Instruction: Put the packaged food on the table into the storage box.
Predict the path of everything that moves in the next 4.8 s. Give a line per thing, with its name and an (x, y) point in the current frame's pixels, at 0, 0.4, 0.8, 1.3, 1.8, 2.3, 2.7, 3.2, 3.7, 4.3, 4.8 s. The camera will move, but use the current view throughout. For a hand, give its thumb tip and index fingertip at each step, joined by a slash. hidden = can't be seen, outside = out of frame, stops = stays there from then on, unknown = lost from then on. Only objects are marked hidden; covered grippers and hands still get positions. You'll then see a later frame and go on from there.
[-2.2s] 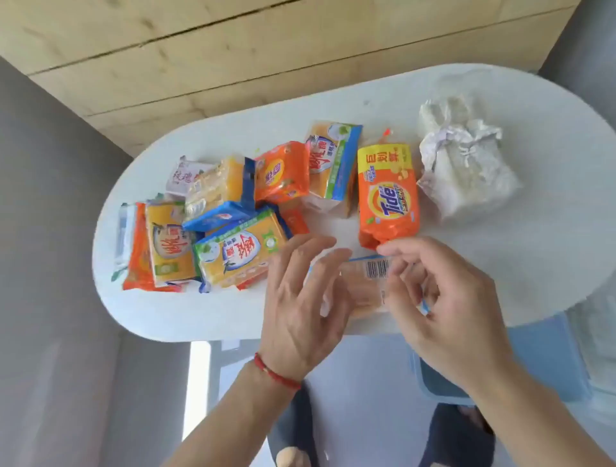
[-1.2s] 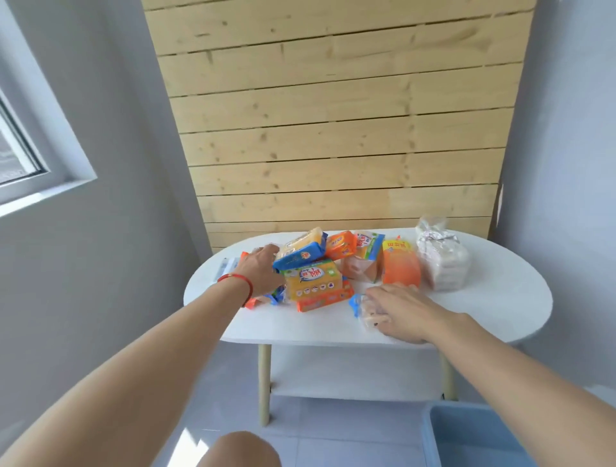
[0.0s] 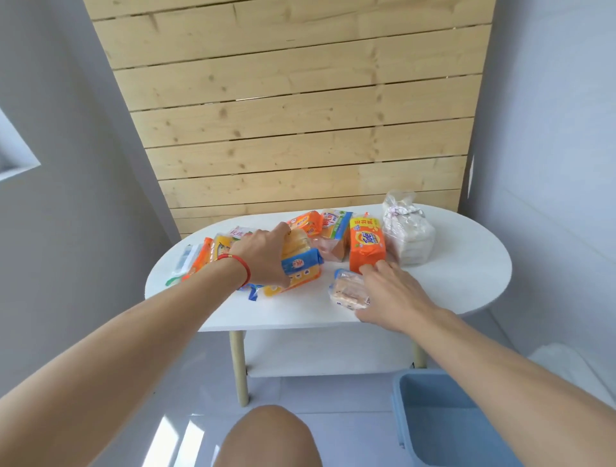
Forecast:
clear-wrapped pale bar with blue edge and barcode: (349, 290) (496, 349) (539, 416) (489, 445) (476, 450) (475, 448) (473, 446) (448, 442) (449, 454) (474, 434) (506, 452)
yellow bar pack with blue edge: (298, 252) (396, 339) (464, 405) (426, 418) (435, 425) (447, 424) (493, 435) (481, 450) (474, 452) (506, 462) (469, 441)
yellow bar pack with green and blue label: (294, 277) (414, 375) (461, 436) (449, 430) (438, 425) (429, 420) (438, 420) (422, 422) (420, 420) (424, 419) (424, 416)
left hand: (289, 280)/(286, 235) (418, 377)/(401, 359) (481, 430)/(442, 387) (452, 440)/(408, 422) (455, 453)/(412, 412) (436, 450)/(429, 446) (468, 462)/(447, 446) (459, 463)/(441, 446) (435, 450)/(418, 420) (436, 447)/(429, 426) (485, 463)/(485, 453)
right hand: (358, 308)/(365, 276) (490, 367)/(499, 343) (525, 426)/(542, 411) (467, 444)/(486, 418) (474, 437)/(470, 414) (443, 442)/(465, 426) (483, 452)/(513, 420) (471, 464)/(498, 436) (464, 466)/(456, 409) (468, 430)/(469, 408) (509, 433)/(486, 403)

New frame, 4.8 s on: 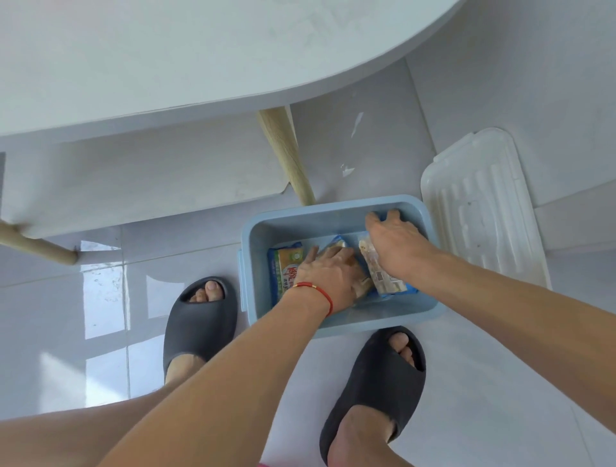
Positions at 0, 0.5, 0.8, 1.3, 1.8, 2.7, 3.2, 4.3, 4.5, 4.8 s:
clear-wrapped pale bar with blue edge and barcode: (385, 268) (355, 280) (350, 280) (340, 323) stops
yellow bar pack with blue edge: (346, 265) (321, 282) (320, 287) (313, 295) (313, 295) (313, 295) (313, 295) hidden hidden hidden
yellow bar pack with green and blue label: hidden hidden hidden outside outside outside (234, 329) (280, 316) (259, 310) (259, 310)
orange bar pack: outside outside outside outside outside outside (363, 302) (323, 307) (315, 295) (315, 295)
left hand: (360, 281)/(365, 266) (315, 285)/(320, 244) (307, 298)/(322, 248) (274, 304)/(292, 289) unknown
right hand: (394, 248)/(377, 217) (362, 282)/(349, 250) (333, 315)/(333, 246) (343, 303)/(336, 283) outside outside (328, 332)/(354, 314) (317, 290)/(323, 285) (201, 298)/(240, 312) outside

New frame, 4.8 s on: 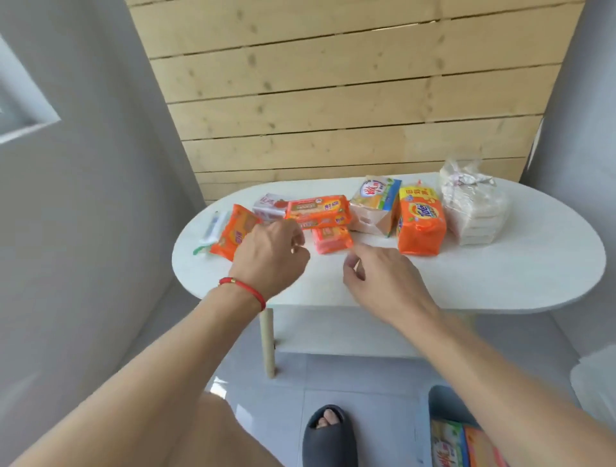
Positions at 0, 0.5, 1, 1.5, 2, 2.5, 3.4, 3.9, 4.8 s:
orange bar pack: (236, 232) (273, 240) (293, 259) (333, 264) (500, 434) (465, 431) (445, 448) stops
orange bar pack: (318, 212) (302, 217) (330, 252) (428, 233) (585, 460) outside outside stops
orange bar pack: (332, 238) (332, 238) (332, 238) (332, 238) (332, 238) (332, 238) (332, 238) (332, 238) (348, 252)
left hand: (294, 252)/(298, 246) (288, 235)/(255, 238) (310, 267)/(280, 257) (360, 259)/(333, 266) (533, 466)/(496, 412) (491, 461)/(464, 415) (429, 445)/(426, 429) (399, 372)/(404, 358) (351, 236)/(355, 244)
right hand: (348, 267)/(347, 268) (311, 233)/(319, 206) (332, 281)/(352, 254) (403, 245)/(439, 235) (559, 461)/(567, 460) (509, 466)/(537, 463) (460, 451)/(454, 440) (444, 389)/(452, 408) (352, 237)/(356, 217)

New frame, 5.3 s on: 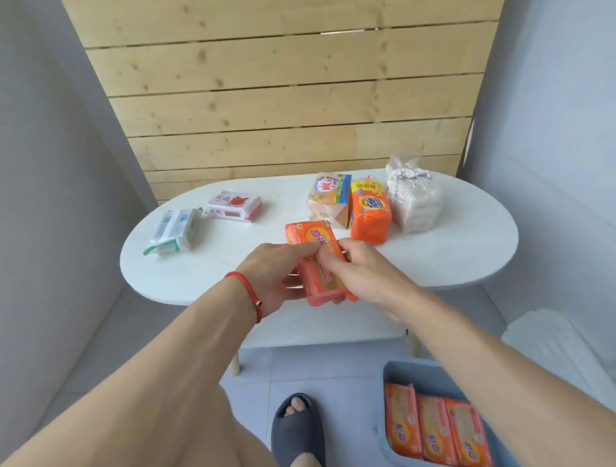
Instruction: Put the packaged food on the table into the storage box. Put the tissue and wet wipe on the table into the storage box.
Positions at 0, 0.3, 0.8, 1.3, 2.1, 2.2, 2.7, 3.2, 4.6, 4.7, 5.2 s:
orange bar pack: (319, 261) (457, 371) (445, 432) (440, 429) (435, 429) (435, 429) (453, 435) stops
white and green wet wipe pack: (174, 231) (174, 231) (174, 231) (174, 231) (174, 231) (174, 231) (174, 231) (184, 218) (384, 374) (400, 387) (482, 397)
white and pink tissue pack: (234, 205) (234, 205) (234, 205) (234, 205) (234, 205) (234, 205) (234, 205) (234, 205) (494, 342) (526, 373) (567, 387)
left hand: (322, 246)/(322, 256) (453, 367)/(448, 380) (408, 402)/(402, 397) (402, 421)/(389, 402) (395, 443)/(379, 402) (398, 445)/(379, 399) (367, 380)/(363, 354) (195, 239)/(193, 231) (411, 398)/(408, 363) (429, 404)/(429, 399) (468, 400)/(481, 382)
right hand: (313, 249)/(318, 260) (457, 370)/(451, 363) (446, 421)/(444, 416) (439, 423)/(439, 426) (416, 437)/(401, 390) (418, 433)/(407, 387) (401, 391)/(388, 388) (254, 260)/(250, 237) (517, 361)/(488, 327) (547, 375)/(520, 370) (578, 377)/(578, 395)

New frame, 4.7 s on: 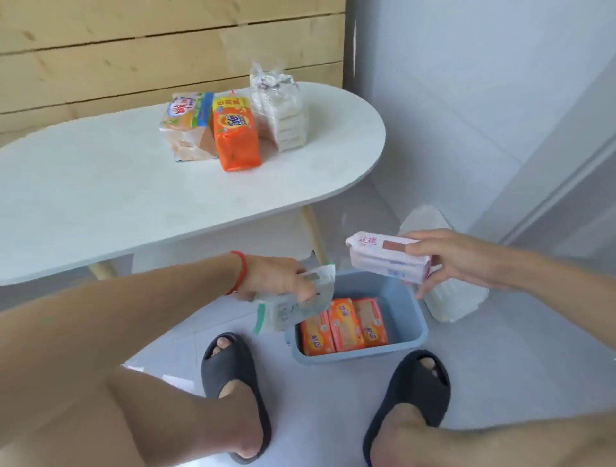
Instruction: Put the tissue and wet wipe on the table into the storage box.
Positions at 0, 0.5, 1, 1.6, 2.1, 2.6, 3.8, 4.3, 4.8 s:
white and green wet wipe pack: (295, 299) (377, 287) (377, 287) (382, 293) (380, 311) (378, 316) (371, 318) stops
white and pink tissue pack: (389, 256) (426, 260) (424, 258) (427, 267) (427, 261) (417, 279) (391, 308) (392, 316) (392, 316)
left hand: (307, 304)/(314, 300) (364, 293)/(374, 276) (357, 311)/(367, 289) (359, 304)/(372, 283) (377, 311)/(366, 310) (361, 339)/(371, 304) (344, 319)/(354, 307) (293, 217)/(312, 214) (192, 138)/(200, 119)
right hand: (402, 253)/(385, 255) (434, 250)/(435, 264) (429, 248)/(426, 260) (428, 256)/(431, 267) (430, 251)/(432, 263) (421, 272)/(425, 283) (379, 332)/(380, 331) (330, 250)/(327, 258) (216, 140)/(236, 121)

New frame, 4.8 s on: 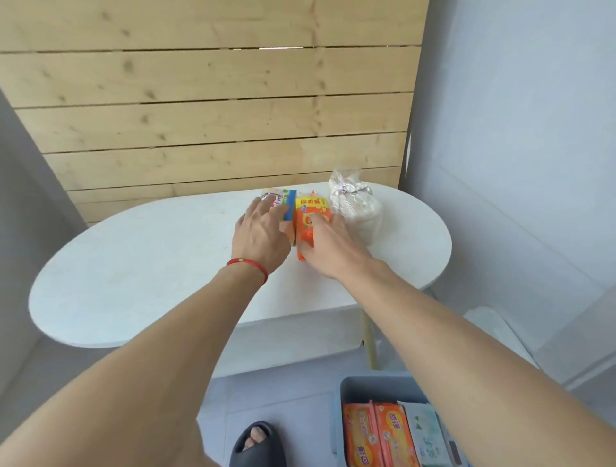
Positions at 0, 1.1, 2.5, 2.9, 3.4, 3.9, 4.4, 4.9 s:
large clear multipack with blue and green stripe: (279, 212) (331, 314) (366, 426) (370, 430) (375, 427) (382, 406) (285, 272) (286, 270)
orange and yellow Tide pack: (312, 221) (407, 339) (400, 434) (405, 433) (416, 427) (441, 385) (333, 266) (328, 264)
left hand: (277, 231)/(284, 215) (365, 323)/(321, 275) (385, 441)/(358, 400) (383, 432)/(357, 403) (393, 431)/(360, 410) (399, 408)/(369, 389) (303, 262)/(272, 258) (367, 389)/(369, 374)
right hand: (299, 237)/(315, 219) (421, 360)/(417, 348) (399, 437)/(400, 420) (389, 433)/(403, 425) (401, 429)/(419, 422) (436, 392)/(442, 357) (322, 264)/(346, 248) (426, 371)/(420, 385)

